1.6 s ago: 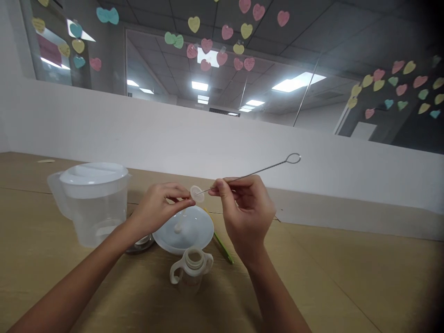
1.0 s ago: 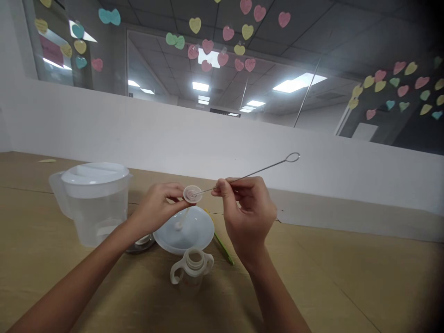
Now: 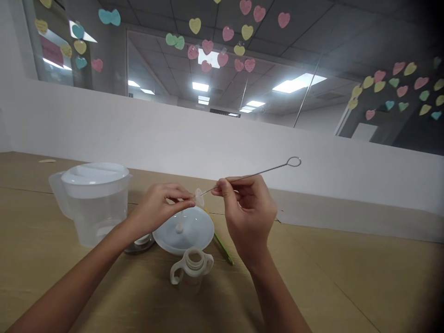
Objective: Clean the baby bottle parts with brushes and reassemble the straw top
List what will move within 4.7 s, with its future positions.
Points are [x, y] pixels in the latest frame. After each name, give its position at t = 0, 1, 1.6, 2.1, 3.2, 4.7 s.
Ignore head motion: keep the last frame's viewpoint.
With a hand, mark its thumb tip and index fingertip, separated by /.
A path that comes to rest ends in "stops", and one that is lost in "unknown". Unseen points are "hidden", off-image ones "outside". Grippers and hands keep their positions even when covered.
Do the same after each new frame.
thin wire straw brush: [248, 176] [256, 179] [256, 179] [245, 178] [217, 208] [218, 192]
weighted straw with translucent disc: [197, 198] [197, 195] [199, 196] [200, 196] [208, 210] [203, 201]
left hand: [195, 201]/[198, 201] [194, 199]/[198, 199] [197, 200]/[200, 199] [199, 202]/[203, 204] [205, 213]/[207, 216] [199, 205]/[202, 207]
right hand: [224, 181]/[228, 186] [211, 187]/[205, 187] [215, 186]/[209, 189] [207, 189]/[202, 194] [235, 185]/[223, 210] [221, 177]/[233, 201]

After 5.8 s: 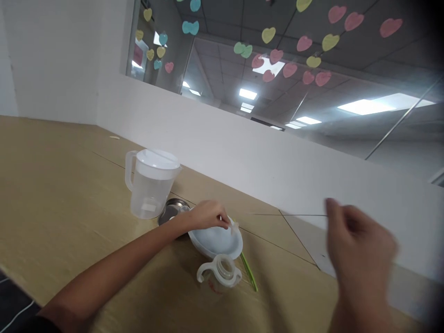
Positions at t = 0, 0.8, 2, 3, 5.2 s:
thin wire straw brush: [305, 215] [235, 228] hidden hidden [226, 238]
weighted straw with translucent disc: [232, 227] [223, 235] [250, 220] [238, 238] [230, 266]
left hand: [228, 228]/[229, 227] [220, 242]/[219, 244] [249, 225]/[242, 235] [216, 278]/[234, 266] [177, 218]/[182, 219]
right hand: [324, 204]/[335, 234] [245, 216]/[246, 226] [241, 221]/[240, 211] [237, 225]/[239, 227] [228, 252]/[232, 236]

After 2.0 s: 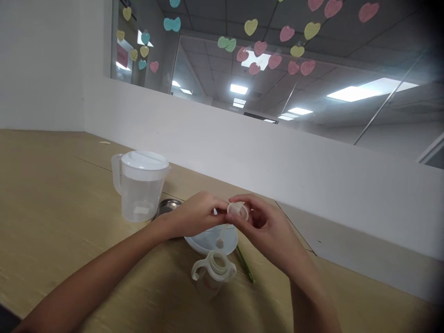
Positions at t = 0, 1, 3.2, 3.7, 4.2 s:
weighted straw with translucent disc: [236, 212] [228, 231] [221, 260] stops
white screw collar with nipple: [166, 222] [166, 222] [169, 224] [219, 211] [252, 221]
left hand: [237, 217]/[231, 228] [209, 273]/[227, 260] [171, 218]/[176, 219] [203, 208]/[209, 209] [236, 200]/[238, 207]
right hand: [227, 214]/[228, 204] [225, 218]/[229, 221] [219, 246]/[224, 230] [214, 229]/[220, 200] [228, 217]/[228, 190]

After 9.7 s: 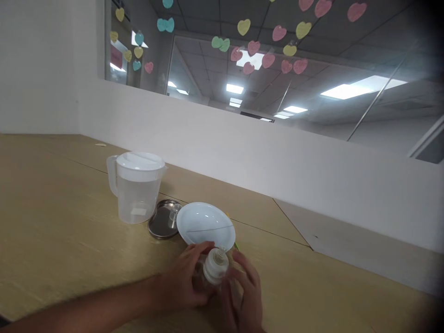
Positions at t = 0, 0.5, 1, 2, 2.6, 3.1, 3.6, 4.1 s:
left hand: [211, 290]/[211, 244] [212, 290]/[213, 242] [211, 294]/[213, 240] [209, 292]/[216, 248] [206, 289]/[216, 252] [209, 293]/[211, 246] [179, 211]/[180, 198] [178, 212]/[180, 211]
right hand: [230, 288]/[226, 278] [220, 274]/[229, 252] [225, 275]/[230, 250] [217, 270]/[226, 249] [217, 270]/[226, 250] [216, 270]/[226, 252] stops

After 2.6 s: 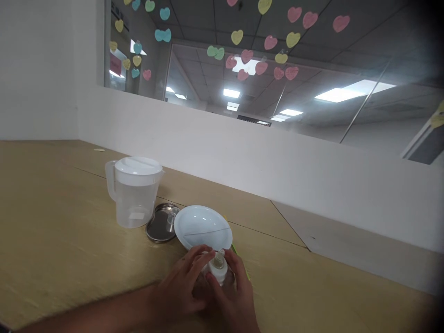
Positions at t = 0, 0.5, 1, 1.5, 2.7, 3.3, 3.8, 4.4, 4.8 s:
clear dome bottle cap: [171, 220] [171, 220] [171, 219] [171, 218] [208, 243] [219, 261] stops
left hand: [202, 292]/[212, 254] [206, 295]/[206, 248] [176, 214]/[177, 201] [175, 216]/[177, 215] [199, 260]/[203, 240] [211, 278]/[223, 250] [207, 276]/[209, 237] [209, 276]/[214, 241] [211, 276]/[214, 243]
right hand: [213, 272]/[222, 252] [212, 272]/[222, 254] [212, 272]/[220, 254] [212, 271]/[219, 254] [212, 277]/[219, 255] [213, 283]/[223, 255] [214, 276]/[218, 254] stops

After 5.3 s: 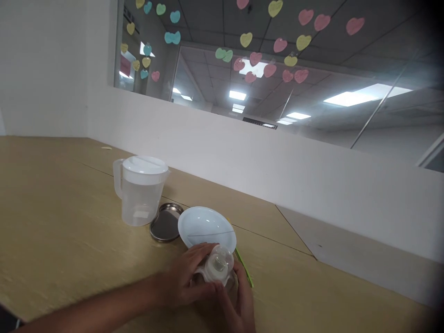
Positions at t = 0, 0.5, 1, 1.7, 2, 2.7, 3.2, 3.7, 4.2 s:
clear dome bottle cap: [221, 261] [223, 265] [232, 269] [241, 247] [236, 245] [223, 244] [217, 244] [202, 229] [202, 229]
left hand: [214, 290]/[221, 249] [219, 293]/[224, 262] [218, 298]/[223, 265] [219, 303]/[224, 263] [219, 303]/[224, 262] [220, 303]/[224, 261] [220, 303]/[224, 260] [218, 301]/[224, 260] [217, 302]/[219, 247]
right hand: [220, 280]/[225, 258] [218, 280]/[225, 255] [223, 280]/[231, 255] [238, 254]/[248, 237] [236, 253]/[248, 238] [235, 253]/[233, 241] [234, 256]/[226, 242] [219, 279]/[222, 260] [216, 277]/[219, 258]

